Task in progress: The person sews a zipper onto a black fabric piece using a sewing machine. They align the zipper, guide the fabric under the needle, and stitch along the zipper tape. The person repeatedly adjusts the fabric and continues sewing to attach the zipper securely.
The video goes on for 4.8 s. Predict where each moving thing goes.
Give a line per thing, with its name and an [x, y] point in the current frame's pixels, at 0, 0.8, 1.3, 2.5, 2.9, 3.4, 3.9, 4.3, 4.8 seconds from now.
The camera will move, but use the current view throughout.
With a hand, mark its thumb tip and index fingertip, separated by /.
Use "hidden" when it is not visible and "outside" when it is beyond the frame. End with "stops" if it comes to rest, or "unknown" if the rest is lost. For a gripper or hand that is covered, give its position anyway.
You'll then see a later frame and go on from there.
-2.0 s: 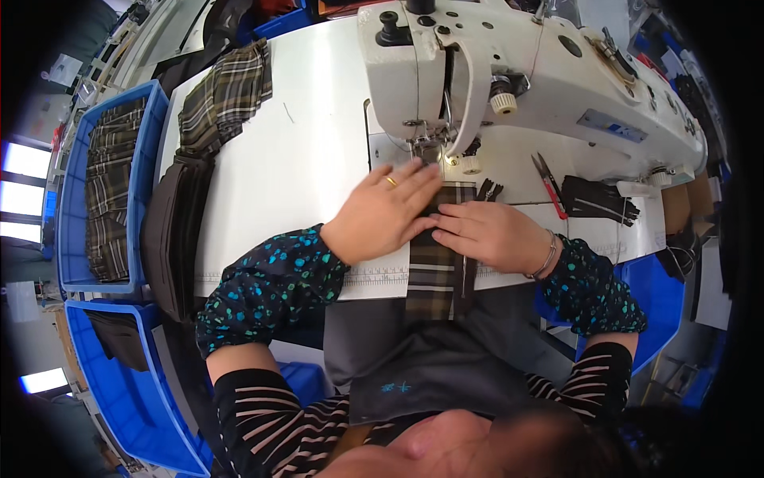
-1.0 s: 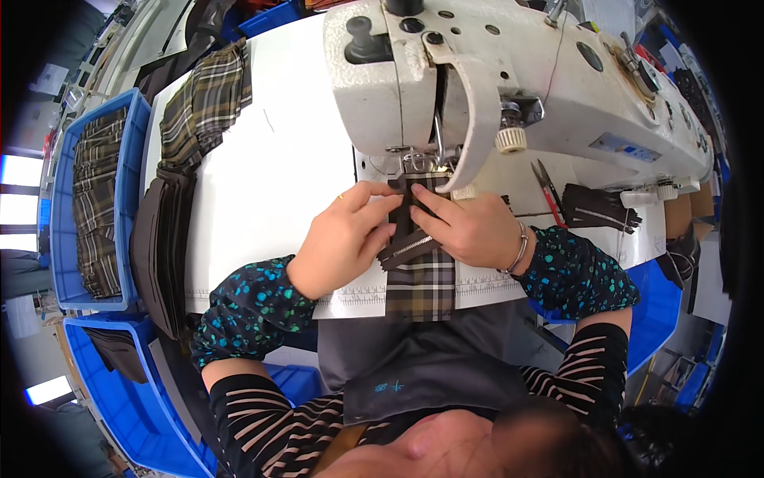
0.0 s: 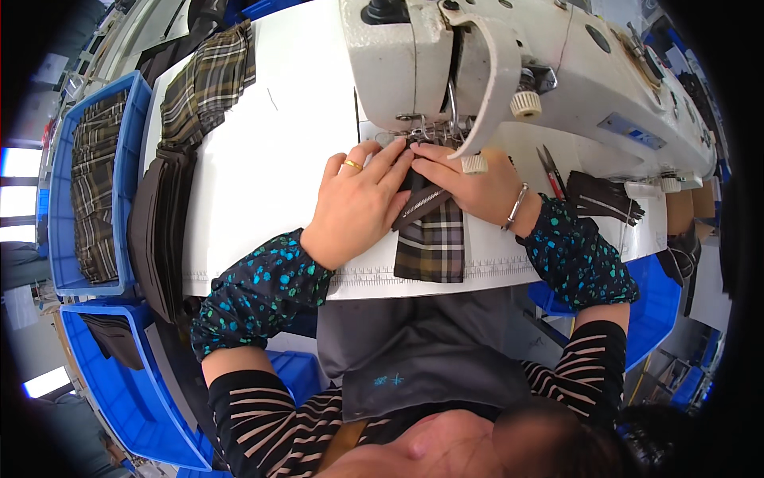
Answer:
plaid fabric piece: [432, 222] [428, 190] [430, 210] [443, 230] [443, 228] [442, 227] [452, 222] [442, 189] [450, 205]
dark zipper with silver teeth: [432, 197] [449, 209] [451, 207] [429, 226] [427, 224] [426, 223] [435, 216] [426, 210] [418, 201]
left hand: [397, 195]/[409, 156] [417, 273]/[417, 264] [416, 241]/[409, 171] [422, 256]/[411, 177] [420, 256]/[406, 168] [421, 251]/[407, 168] [429, 241]/[413, 159] [425, 251]/[419, 188] [416, 265]/[424, 245]
right hand: [439, 175]/[418, 163] [438, 226]/[431, 209] [457, 220]/[451, 204] [437, 216]/[426, 171] [434, 220]/[422, 167] [433, 221]/[421, 166] [441, 210]/[431, 157] [449, 232]/[441, 210] [437, 291]/[432, 263]

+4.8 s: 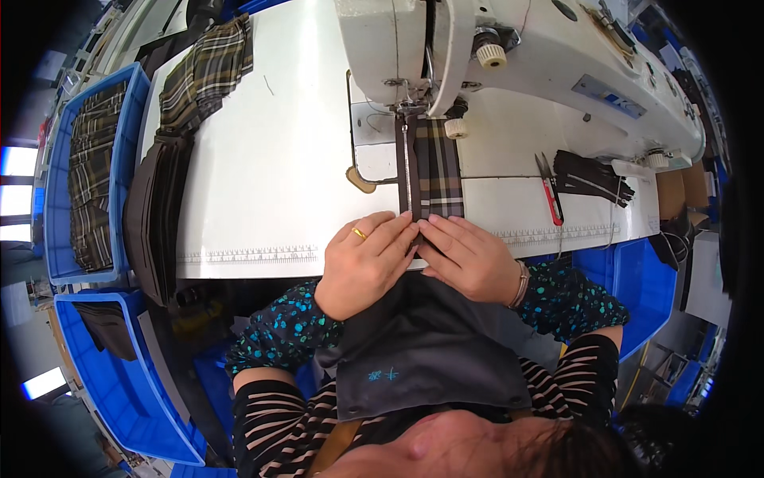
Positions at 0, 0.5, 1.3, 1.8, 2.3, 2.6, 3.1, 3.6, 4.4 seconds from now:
plaid fabric piece: [439, 185] [440, 187] [442, 186] [440, 188] [451, 240] stops
black fabric panel with slot: [149, 217] [149, 217] [149, 217] [154, 223] [377, 220] [376, 243] [381, 226] stops
left hand: [408, 244]/[415, 223] [413, 247]/[421, 227] [217, 204]/[209, 186] [126, 222]/[124, 233] [420, 233]/[420, 196] [402, 163]/[393, 143] [389, 165]/[397, 141] [384, 177]/[404, 132] [386, 171]/[400, 132]
right hand: [428, 271]/[423, 243] [424, 269]/[426, 254] [425, 206]/[417, 163] [423, 206]/[416, 164] [425, 209]/[416, 173] [420, 221]/[417, 183] stops

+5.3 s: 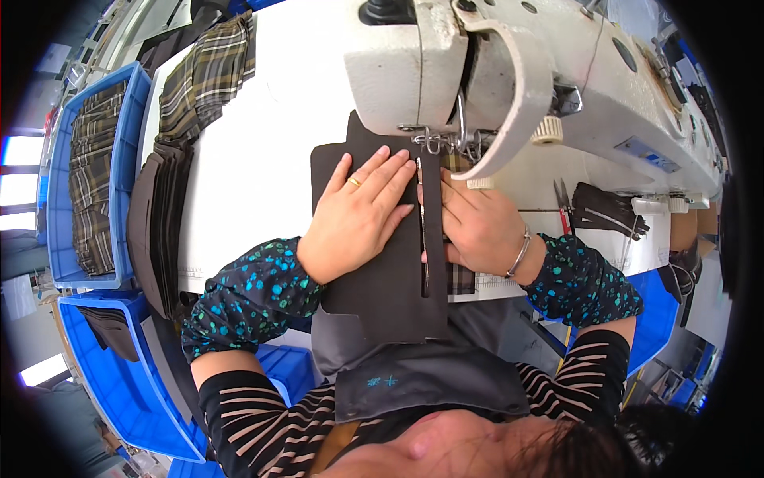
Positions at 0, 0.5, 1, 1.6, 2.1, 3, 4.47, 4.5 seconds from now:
plaid fabric piece: [460, 272] [459, 270] [460, 270] [458, 271] [457, 239] [464, 244] [462, 220] [463, 220]
black fabric panel with slot: [382, 229] [381, 223] [379, 223] [380, 224] [376, 224] [385, 223] [379, 214] [380, 214]
left hand: [404, 205]/[411, 164] [402, 200]/[408, 163] [403, 199]/[411, 163] [402, 201]/[410, 165] [405, 201]/[413, 163] [415, 227]/[411, 169] [392, 311]/[418, 282] [393, 311]/[419, 283]
right hand: [427, 249]/[427, 201] [429, 249]/[426, 195] [432, 249]/[429, 197] [431, 248]/[430, 197] [448, 227]/[456, 206] [434, 219]/[432, 171] [443, 304]/[450, 305] [443, 303]/[450, 305]

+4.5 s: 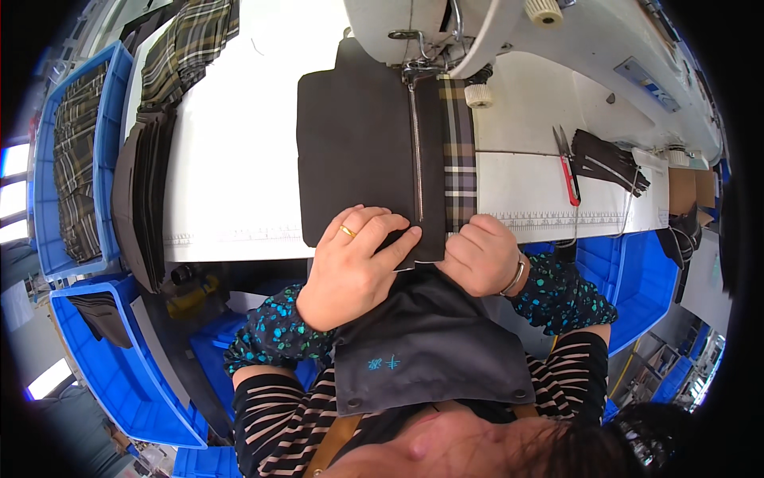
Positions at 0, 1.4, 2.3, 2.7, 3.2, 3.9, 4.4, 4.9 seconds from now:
plaid fabric piece: [458, 167] [459, 168] [461, 211] [462, 205] [463, 178] [459, 187] [460, 192] [462, 203]
left hand: [389, 265]/[415, 232] [391, 260]/[416, 229] [403, 223]/[408, 195] [408, 190]/[402, 110] [417, 190]/[416, 116] [422, 185]/[414, 114] [418, 179]/[414, 109] [421, 244]/[415, 170]
right hand: [442, 256]/[450, 257] [433, 257]/[448, 255] [425, 196]/[417, 141] [422, 185]/[421, 128] [446, 158]/[451, 121] [451, 166]/[455, 130] [453, 160]/[454, 126] [442, 167]/[432, 141]

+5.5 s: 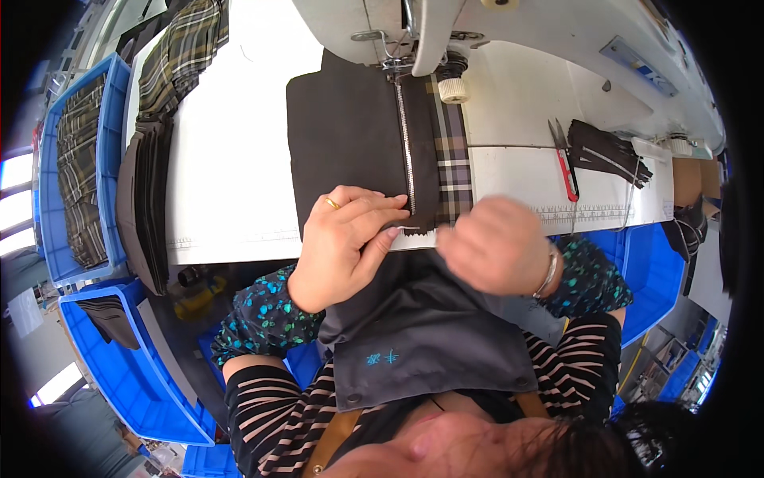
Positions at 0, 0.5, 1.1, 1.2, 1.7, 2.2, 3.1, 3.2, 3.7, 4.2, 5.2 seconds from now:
plaid fabric piece: [452, 158] [453, 160] [452, 162] [453, 162] [453, 161] [456, 200] [458, 205] [457, 205] [457, 206] [459, 205] [453, 147]
black fabric panel with slot: [362, 153] [362, 153] [361, 154] [362, 154] [362, 153] [365, 159] [368, 164] [367, 165] [367, 169] [366, 159] [369, 154]
left hand: [387, 233]/[398, 213] [389, 255]/[411, 225] [387, 255]/[409, 225] [387, 256]/[409, 227] [386, 255]/[411, 226] [414, 262]/[412, 230] [399, 180]/[386, 101] [398, 180]/[387, 102] [398, 186]/[389, 106] [406, 183]/[396, 106] [414, 182]/[403, 98]
right hand: [451, 252]/[453, 242] [433, 252]/[450, 251] [434, 249]/[448, 250] [434, 250]/[448, 251] [435, 256]/[449, 256] [419, 178]/[412, 119] [424, 194]/[413, 113] [424, 195]/[412, 116] [421, 197]/[414, 123] [427, 195]/[415, 111] unknown

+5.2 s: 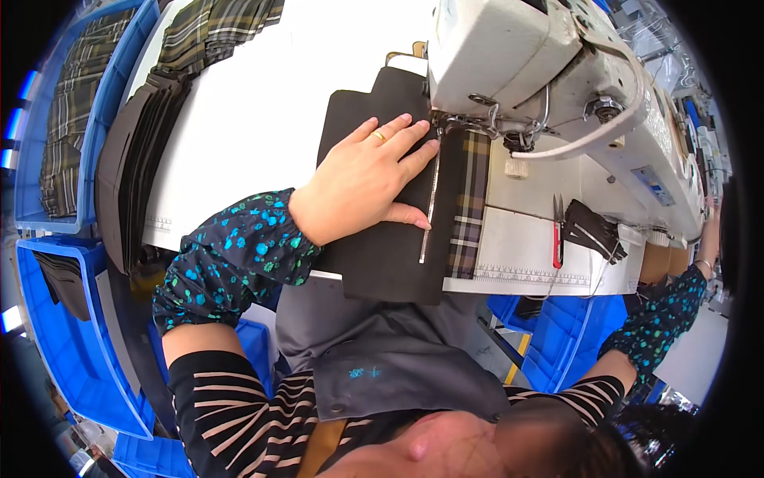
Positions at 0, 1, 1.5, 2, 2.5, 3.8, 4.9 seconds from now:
plaid fabric piece: [470, 203] [470, 203] [470, 203] [470, 203] [470, 203] [466, 221] [460, 254]
left hand: [419, 222]/[432, 141] [423, 218]/[431, 139] [430, 212]/[436, 135] [429, 213]/[434, 135] [426, 216]/[437, 138] [412, 216]/[418, 137] [404, 232]/[412, 166]

